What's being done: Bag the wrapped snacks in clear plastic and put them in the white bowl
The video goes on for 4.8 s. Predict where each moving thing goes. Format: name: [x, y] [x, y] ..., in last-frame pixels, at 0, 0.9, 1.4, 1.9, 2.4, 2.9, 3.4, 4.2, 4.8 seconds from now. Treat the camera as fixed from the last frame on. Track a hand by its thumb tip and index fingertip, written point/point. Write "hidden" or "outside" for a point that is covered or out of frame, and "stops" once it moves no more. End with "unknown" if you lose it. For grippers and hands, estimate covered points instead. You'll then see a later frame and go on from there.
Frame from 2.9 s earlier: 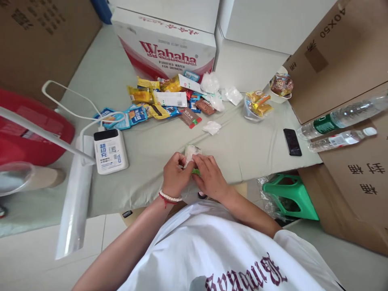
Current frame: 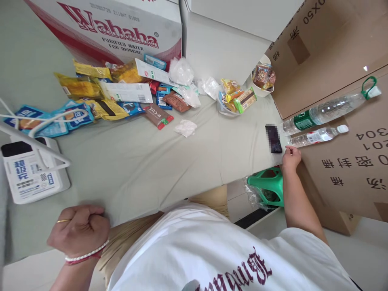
black smartphone: [273, 138] [273, 138] [273, 139] [264, 145] [250, 155] stops
clear plastic wrap sheet: [186, 128] [186, 128] [186, 128] [186, 128] [186, 128] [172, 159] [168, 175] [171, 179] [173, 173]
left hand: [98, 216]/[102, 212] [95, 215]/[102, 210] [94, 215]/[103, 211] [95, 214]/[106, 213] [98, 214]/[107, 214] [156, 184]/[158, 183] [167, 174]/[172, 182] [172, 182]/[170, 187] [156, 180]/[160, 178]

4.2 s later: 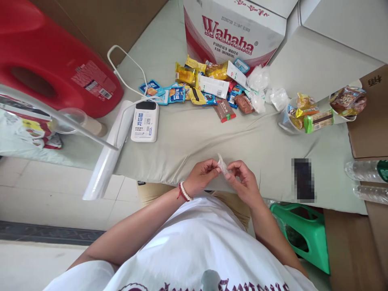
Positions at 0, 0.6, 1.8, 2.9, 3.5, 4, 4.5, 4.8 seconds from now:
clear plastic wrap sheet: [223, 167] [227, 162] [223, 163] [233, 155] [219, 152] [222, 151] [232, 155] [231, 156]
left hand: [225, 169]/[219, 173] [213, 162]/[213, 162] [229, 178]/[231, 179] [199, 147]/[192, 149] [208, 153]/[207, 156] [204, 133]/[201, 138] [228, 157]/[222, 159] [225, 155]/[219, 159]
right hand: [227, 172]/[228, 172] [240, 166]/[241, 169] [236, 162]/[235, 165] [258, 173]/[262, 173] [226, 157]/[225, 156] [239, 155]/[243, 157] [236, 163]/[240, 163] [252, 166]/[255, 166]

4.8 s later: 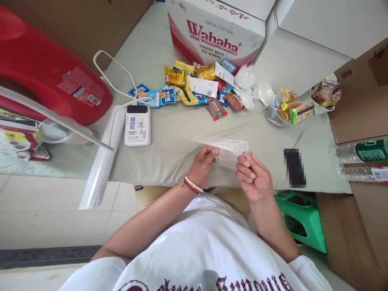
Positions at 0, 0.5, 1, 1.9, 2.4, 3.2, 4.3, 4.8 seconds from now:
black smartphone: [295, 167] [291, 164] [288, 162] [275, 153] stops
clear plastic wrap sheet: [226, 150] [191, 166] [184, 168] [186, 170] [186, 167] [209, 163] [223, 163] [229, 156]
left hand: [220, 150]/[215, 155] [181, 149]/[179, 151] [170, 151]/[168, 154] [172, 146]/[170, 162] [174, 142]/[171, 161] [196, 136]/[194, 151] [196, 133]/[197, 132] [210, 132]/[207, 135]

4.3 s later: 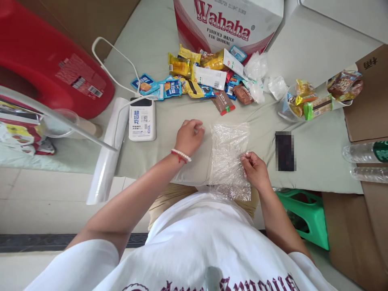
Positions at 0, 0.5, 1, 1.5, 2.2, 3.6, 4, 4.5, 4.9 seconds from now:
clear plastic wrap sheet: [230, 160] [237, 153] [233, 155] [236, 160] [243, 158] [232, 164] [231, 164] [232, 154] [232, 148]
left hand: [203, 128]/[203, 127] [217, 127]/[214, 130] [225, 129]/[218, 136] [223, 139]/[220, 141] [226, 141]/[222, 145] [226, 147]/[224, 153] [225, 150]/[223, 154] [210, 135]/[206, 139] [224, 152]/[217, 155]
right hand: [241, 156]/[242, 160] [251, 156]/[250, 158] [228, 148]/[226, 144] [226, 141]/[224, 144] [226, 150]/[219, 148] [228, 147]/[228, 148] [228, 148]/[227, 150] [248, 145]/[248, 148] [251, 145]/[252, 147]

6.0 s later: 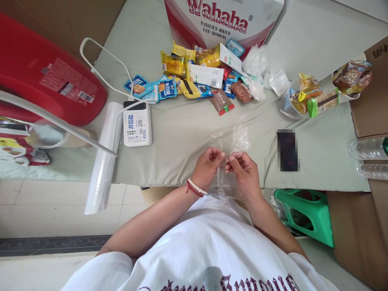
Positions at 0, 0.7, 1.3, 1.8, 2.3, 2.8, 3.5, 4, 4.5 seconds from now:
clear plastic wrap sheet: [229, 158] [228, 150] [225, 148] [222, 151] [219, 143] [218, 144] [213, 148] [221, 152] [220, 152]
left hand: [229, 153]/[222, 157] [204, 143]/[196, 139] [200, 147]/[194, 161] [203, 143]/[208, 153] [196, 139]/[201, 154] [198, 142]/[206, 150] [180, 138]/[181, 150] [194, 158]/[200, 142] [205, 150]/[211, 136]
right hand: [230, 155]/[231, 160] [248, 154]/[249, 158] [242, 161]/[241, 164] [233, 170]/[230, 171] [251, 152]/[249, 155] [228, 153]/[230, 158] [250, 154]/[252, 162] [249, 161]/[250, 168] [237, 138]/[238, 140]

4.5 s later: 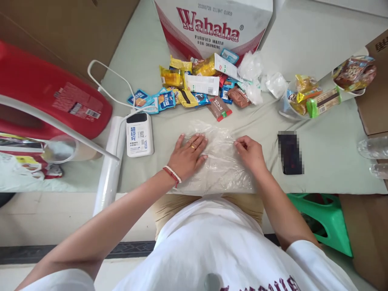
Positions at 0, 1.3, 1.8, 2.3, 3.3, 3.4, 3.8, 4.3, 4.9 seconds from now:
yellow snack packet with black stripe: [186, 98] [186, 98] [181, 91] [180, 100] [182, 104] [186, 92] [185, 102] [193, 100] [239, 160]
blue cracker packet strip: [167, 100] [167, 100] [167, 100] [170, 112] [174, 123] [175, 122] [170, 122] stops
left hand: [205, 156]/[210, 142] [202, 157]/[198, 137] [202, 156]/[198, 137] [202, 156]/[198, 138] [201, 156]/[198, 138] [201, 156]/[197, 138] [200, 154]/[193, 137] [205, 158]/[193, 135] [201, 163]/[194, 140]
right hand: [236, 142]/[238, 144] [188, 97]/[198, 94] [179, 98]/[188, 85] [179, 113]/[180, 95] [184, 113]/[180, 96] [186, 103]/[186, 89] [190, 116]/[190, 100] [203, 111]/[198, 94] [245, 167]/[236, 150]

